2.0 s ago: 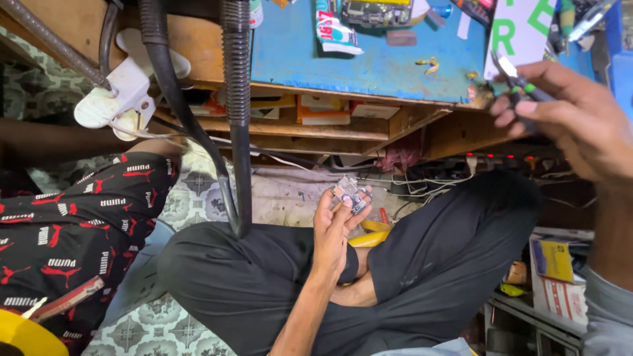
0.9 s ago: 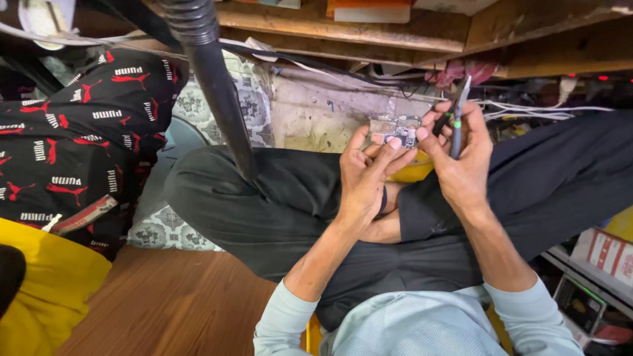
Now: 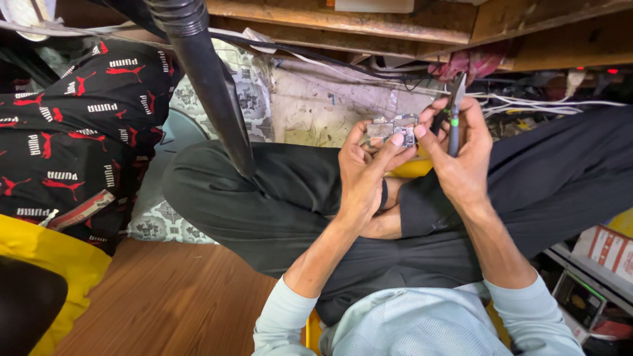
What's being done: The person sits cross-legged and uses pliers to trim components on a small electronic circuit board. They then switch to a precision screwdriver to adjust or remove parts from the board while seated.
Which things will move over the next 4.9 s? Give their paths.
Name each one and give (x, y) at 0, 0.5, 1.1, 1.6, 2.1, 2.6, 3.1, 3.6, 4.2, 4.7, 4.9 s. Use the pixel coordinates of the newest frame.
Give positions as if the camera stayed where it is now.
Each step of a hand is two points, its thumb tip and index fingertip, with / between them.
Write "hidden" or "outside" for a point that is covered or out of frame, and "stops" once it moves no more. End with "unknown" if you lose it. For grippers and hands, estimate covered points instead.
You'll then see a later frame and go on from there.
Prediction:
small phone circuit board: (394, 131) (403, 105) (414, 92) (452, 246) (443, 277) (469, 74) outside outside outside outside outside
black and green cutting pliers: (453, 115) outside outside outside stops
left hand: (396, 138)/(388, 123) (380, 105)/(398, 100) (355, 101)/(405, 55) (400, 247)/(441, 218) (437, 284)/(450, 233) (431, 84)/(468, 41) outside outside outside outside outside
right hand: (416, 129)/(438, 107) outside unknown

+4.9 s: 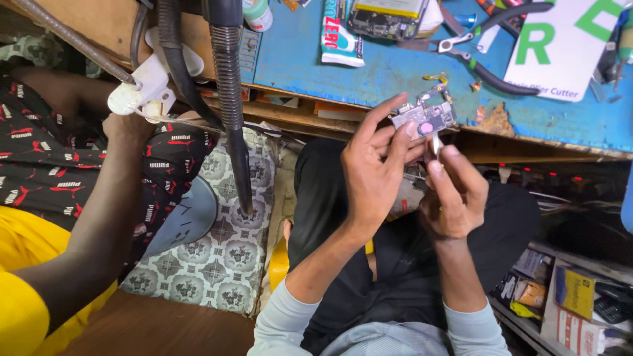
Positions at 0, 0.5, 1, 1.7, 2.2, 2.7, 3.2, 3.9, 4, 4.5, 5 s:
yellow and black precision tool: (438, 153) (425, 146) (424, 143) (426, 141) (482, 138) (446, 157) (452, 174) (450, 167) stops
right hand: (435, 164)/(438, 163) (424, 165)/(426, 162) (427, 160)/(427, 155) (432, 159)/(433, 156) (500, 138)/(505, 134) (447, 157)/(452, 143) (442, 146)/(449, 134) (440, 140)/(444, 127) stops

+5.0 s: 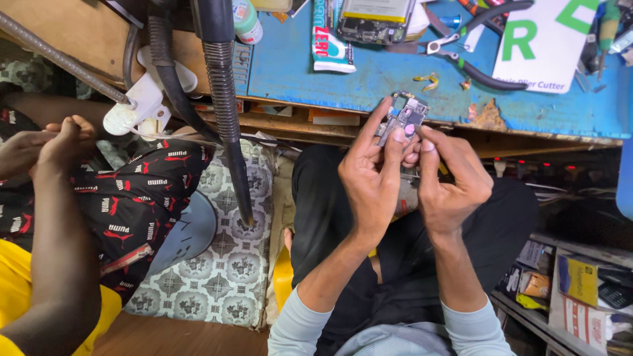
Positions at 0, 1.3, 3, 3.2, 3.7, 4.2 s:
small phone circuit board: (404, 118) (424, 118) (414, 116) stops
black and green cutting pliers: (459, 47) (459, 47) (459, 47) (459, 47) (488, 49) hidden
yellow and black precision tool: (440, 164) (578, 81) hidden hidden hidden hidden
left hand: (401, 134)/(385, 100) (415, 131)/(398, 92) (406, 131)/(389, 94) stops
right hand: (430, 139)/(431, 126) (630, 101)/outside outside (509, 50)/(534, 21) (544, 70)/(558, 54) outside

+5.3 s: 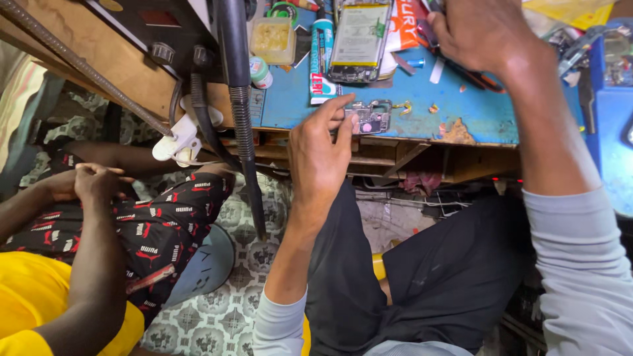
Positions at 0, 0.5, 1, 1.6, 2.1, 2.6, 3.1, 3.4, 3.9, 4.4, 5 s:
small phone circuit board: (367, 117) (367, 114) (352, 153) stops
black and green cutting pliers: hidden hidden outside (554, 175) (536, 182) (512, 182) (461, 202) (467, 212) (402, 231) (374, 229) (373, 225)
white packaging card with green letters: (474, 9) (474, 9) (487, 8) hidden hidden (475, 218) (429, 221) (310, 241) (335, 240) (341, 226) (345, 235)
clear plastic blister pack: hidden hidden hidden hidden hidden (454, 205) (443, 207) (428, 219) (347, 221) (353, 216) (360, 221)
left hand: (354, 116)/(349, 95) (351, 111)/(339, 93) (434, 19)/(452, 1) (417, 17)/outside (225, 123)/(236, 116) (436, 270)/(457, 269) (410, 236)/(395, 216) (320, 256)/(316, 234) (348, 245)/(347, 221) (365, 245)/(363, 220) (367, 250)/(356, 218)

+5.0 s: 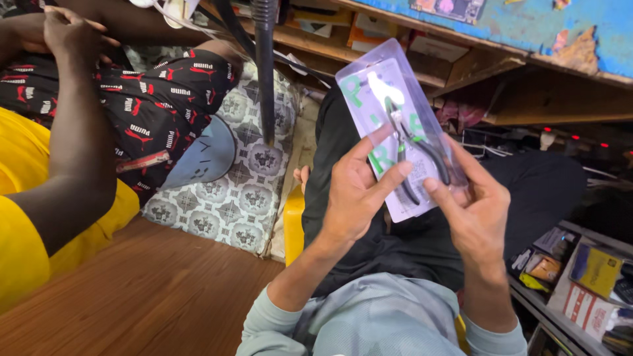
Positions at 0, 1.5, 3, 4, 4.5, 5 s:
black and green cutting pliers: (408, 143) (385, 195) (396, 244) hidden hidden hidden
white packaging card with green letters: (390, 136) (540, 145) (449, 141) hidden hidden hidden
clear plastic blister pack: (400, 131) (375, 170) (424, 191) hidden hidden hidden
left hand: (403, 165)/(396, 126) (375, 187)/(381, 167) (387, 171)/(421, 161) (405, 164)/(420, 126) (373, 169)/(391, 154) (378, 165)/(397, 151)
right hand: (426, 183)/(446, 139) (514, 190)/(525, 182) (475, 139)/(517, 63) outside outside outside

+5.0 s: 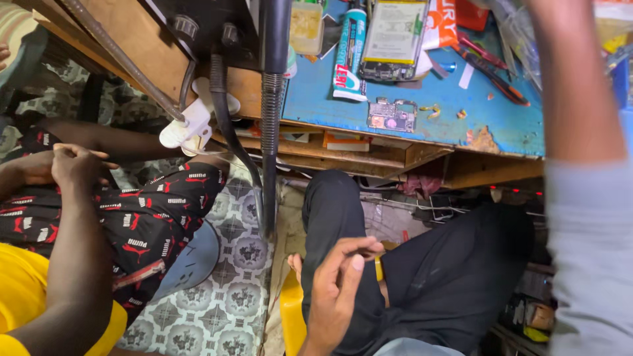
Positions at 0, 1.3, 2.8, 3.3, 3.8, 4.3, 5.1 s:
small phone circuit board: (393, 116) (398, 118) (415, 159) (414, 167) stops
left hand: (359, 258)/(372, 243) (376, 142)/(405, 102) (432, 168)/(435, 157) (431, 172)/(430, 163) (427, 169)/(430, 159) stops
right hand: (464, 36)/(464, 32) (627, 51)/(606, 46) (493, 183)/(484, 175) (498, 176)/(487, 164) (497, 171)/(486, 163) (491, 171)/(480, 165) (488, 172)/(478, 165)

